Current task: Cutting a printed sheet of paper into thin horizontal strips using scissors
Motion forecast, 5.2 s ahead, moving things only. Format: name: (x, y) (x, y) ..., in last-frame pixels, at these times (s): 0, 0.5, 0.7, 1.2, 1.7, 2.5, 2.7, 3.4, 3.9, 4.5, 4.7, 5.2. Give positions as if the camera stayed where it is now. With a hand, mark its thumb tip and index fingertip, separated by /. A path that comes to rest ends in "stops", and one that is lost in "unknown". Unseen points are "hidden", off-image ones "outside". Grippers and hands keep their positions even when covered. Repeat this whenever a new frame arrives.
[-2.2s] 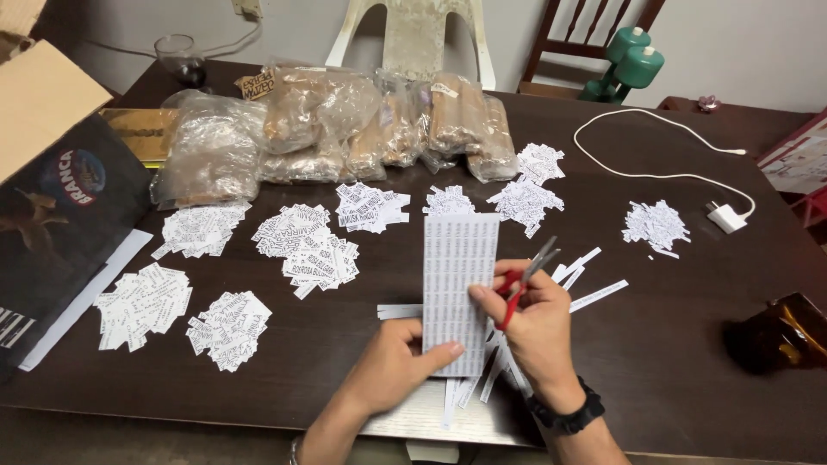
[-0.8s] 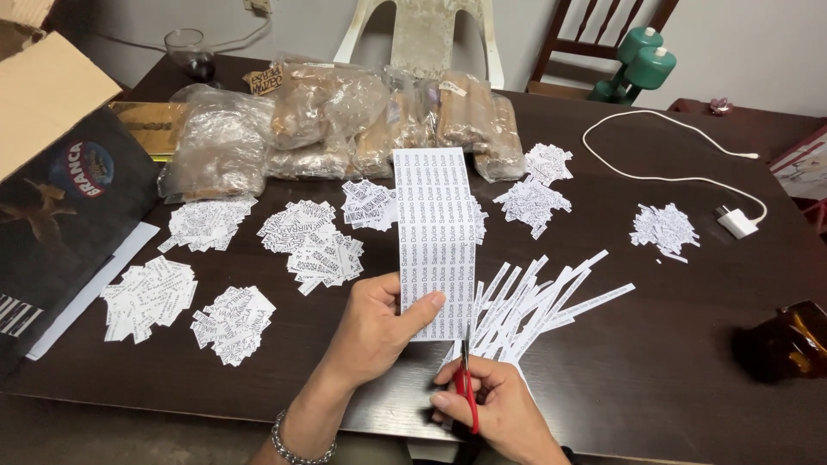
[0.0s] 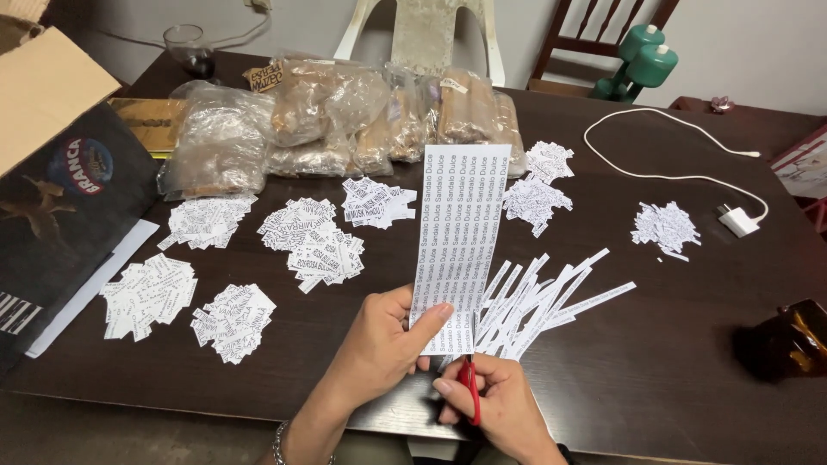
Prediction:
printed paper sheet: (457, 251) (462, 269) (459, 272) (461, 309) (460, 302) (464, 321) (466, 325) (460, 336) (460, 349) (457, 361) (457, 364) (452, 370)
red-handled scissors: (469, 369) (478, 378) (475, 381) (483, 403) (480, 369) (486, 362) (486, 362) (485, 364) (486, 367) (488, 364) (488, 367) (484, 356)
left hand: (447, 307)/(456, 308) (457, 321)/(462, 328) (457, 324)/(466, 330) (459, 342)/(469, 310) (449, 297)/(442, 256) (453, 315)/(449, 269) (456, 321)/(451, 274) (467, 294)/(467, 315) (472, 304)/(456, 336) (474, 320)/(449, 346) (478, 300)/(462, 324) (471, 305)/(442, 337)
right hand: (437, 382)/(444, 396) (440, 380)/(438, 379) (441, 382)/(439, 386) (445, 393)/(448, 402) (446, 382)/(439, 374) (444, 376)/(441, 357) (445, 376)/(442, 356) (444, 382)/(443, 367) (451, 370)/(448, 370) (452, 364)/(449, 365) (447, 374)/(447, 369) (443, 369)/(439, 358)

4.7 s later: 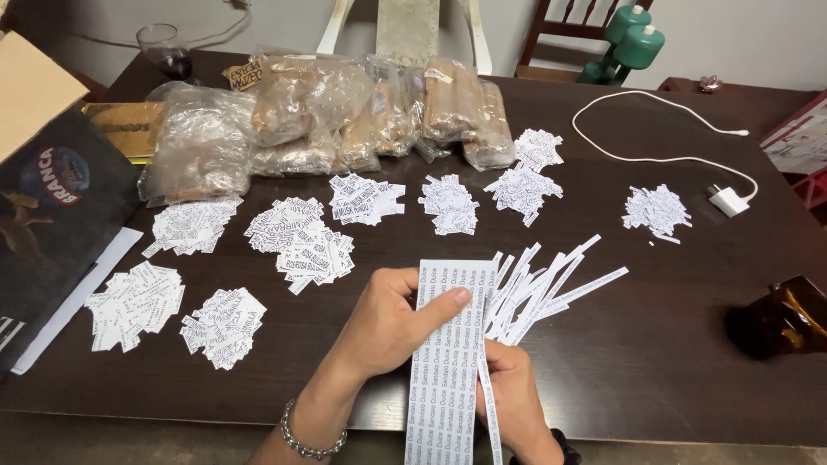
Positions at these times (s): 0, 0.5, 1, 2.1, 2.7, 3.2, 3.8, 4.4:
printed paper sheet: (447, 362) (443, 368) (437, 359) (408, 227) (451, 350) (645, 419) (724, 437) (553, 383)
red-handled scissors: (481, 362) (476, 351) (472, 315) (589, 249) outside outside outside (597, 383)
pile of long paper strips: (530, 294) (530, 294) (530, 294) (530, 294) (530, 294) (530, 294) (530, 294) (513, 304)
thin printed paper strip: (486, 382) (484, 382) (483, 363) (471, 415) (471, 415) (449, 462) (451, 414) (453, 356)
left hand: (466, 297)/(452, 321) (460, 301)/(432, 335) (451, 290)/(447, 314) (420, 294)/(432, 283) (445, 427)/(441, 435) outside outside (465, 384)/(483, 348)
right hand: (441, 371)/(440, 366) (436, 366)/(431, 355) (444, 331)/(449, 345) (540, 259)/(539, 250) outside/(554, 460) (619, 447)/(648, 430) (695, 464)/(714, 457) (562, 403)/(543, 378)

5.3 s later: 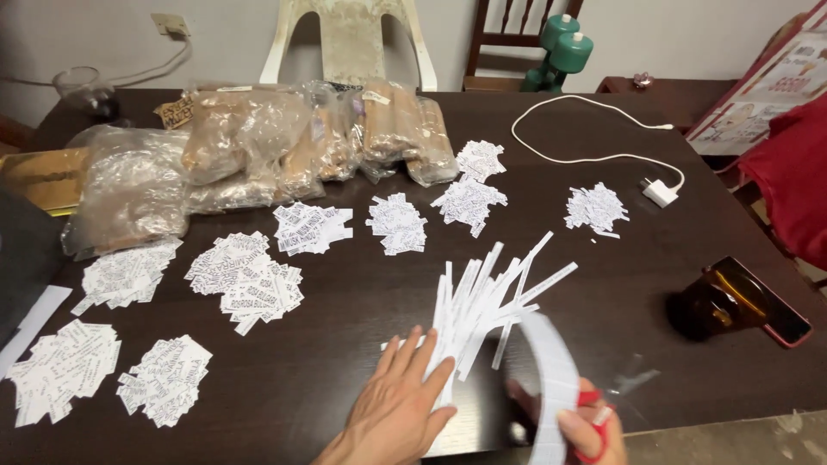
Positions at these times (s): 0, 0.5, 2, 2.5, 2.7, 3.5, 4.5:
printed paper sheet: (556, 381) (484, 353) (393, 287) (418, 288) (416, 293) (410, 288) (414, 312)
red-handled scissors: (605, 404) (537, 371) (438, 391) (435, 385) (433, 384) (437, 382) (441, 379)
pile of long paper strips: (472, 307) (489, 300) stops
left hand: (454, 410)/(451, 361) (477, 410)/(479, 407) (399, 326)/(388, 307) (404, 329)/(388, 271) (402, 328)/(385, 271) (405, 343)/(397, 291) (409, 329)/(396, 340)
right hand: (559, 419)/(553, 387) (482, 378)/(496, 358) (400, 416)/(411, 423) (399, 402)/(404, 412) (397, 402)/(402, 412) (401, 396)/(402, 407) (420, 411)/(398, 398)

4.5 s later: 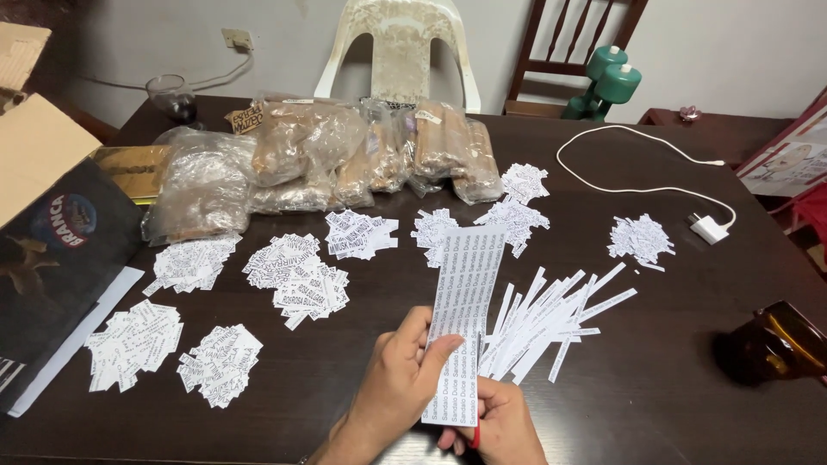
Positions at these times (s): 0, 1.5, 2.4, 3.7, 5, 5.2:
printed paper sheet: (463, 323) (458, 360) (454, 376) (447, 387) (440, 368) (453, 351)
red-handled scissors: (478, 394) (483, 385) (482, 393) (480, 382) (552, 297) (506, 334)
left hand: (457, 339)/(443, 348) (462, 333)/(440, 365) (467, 329)/(441, 365) (464, 323)/(454, 353) (456, 307)/(443, 334) (463, 301)/(467, 317)
right hand: (455, 423)/(434, 408) (443, 414)/(445, 415) (445, 413)/(449, 419) (445, 396)/(475, 410) (510, 301)/(526, 269) (462, 348)/(471, 324)

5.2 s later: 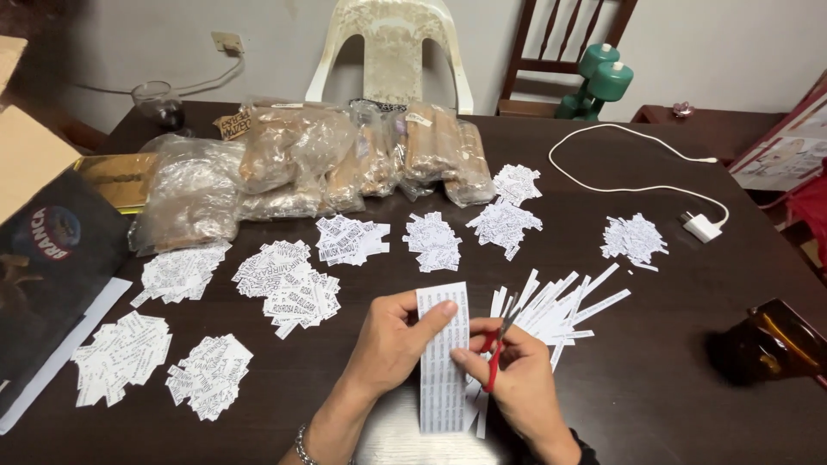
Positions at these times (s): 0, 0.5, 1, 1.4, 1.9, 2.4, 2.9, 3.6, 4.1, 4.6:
printed paper sheet: (445, 358) (411, 274) (418, 268) (424, 279) (426, 281) (435, 293) (446, 293) (454, 307) (452, 315) (453, 329)
red-handled scissors: (499, 338) (492, 359) (454, 401) (456, 398) (455, 400) (461, 404) (463, 406) (469, 399) (467, 404) (469, 396)
left hand: (454, 307)/(459, 323) (424, 324)/(432, 313) (431, 316)/(442, 310) (436, 321)/(433, 343) (439, 325)/(447, 330) (437, 326)/(410, 363) (443, 337)/(412, 369) (447, 350)/(423, 388) (446, 329)/(444, 328) (444, 334)/(442, 319)
right hand: (454, 354)/(463, 329) (463, 376)/(459, 359) (426, 431)/(422, 409) (428, 427)/(423, 409) (424, 424)/(422, 412) (423, 426)/(427, 424) (430, 417)/(423, 414) (430, 410)/(422, 415) (426, 413)/(421, 401) (432, 414)/(428, 408)

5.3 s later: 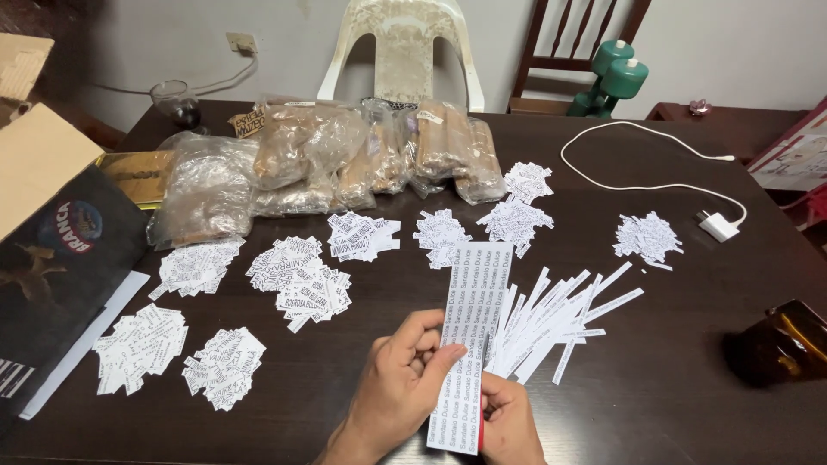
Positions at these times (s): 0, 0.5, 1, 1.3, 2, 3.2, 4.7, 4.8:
printed paper sheet: (467, 345) (462, 351) (463, 366) (465, 369) (463, 381) (458, 390) (454, 277) (455, 285)
thin printed paper strip: hidden hidden hidden hidden hidden (490, 323) (366, 288) (366, 288)
left hand: (461, 349)/(459, 328) (468, 342)/(457, 347) (463, 337)/(419, 367) (465, 342)/(425, 372) (469, 328)/(441, 359) (470, 323)/(440, 354) (458, 310)/(431, 336) (461, 314)/(449, 337)
right hand: (444, 409)/(447, 407) (452, 423)/(453, 428) (449, 402)/(467, 418) (449, 403)/(461, 415) (448, 404)/(464, 419) (444, 387)/(464, 399) (445, 424)/(442, 402) (446, 420)/(441, 401)

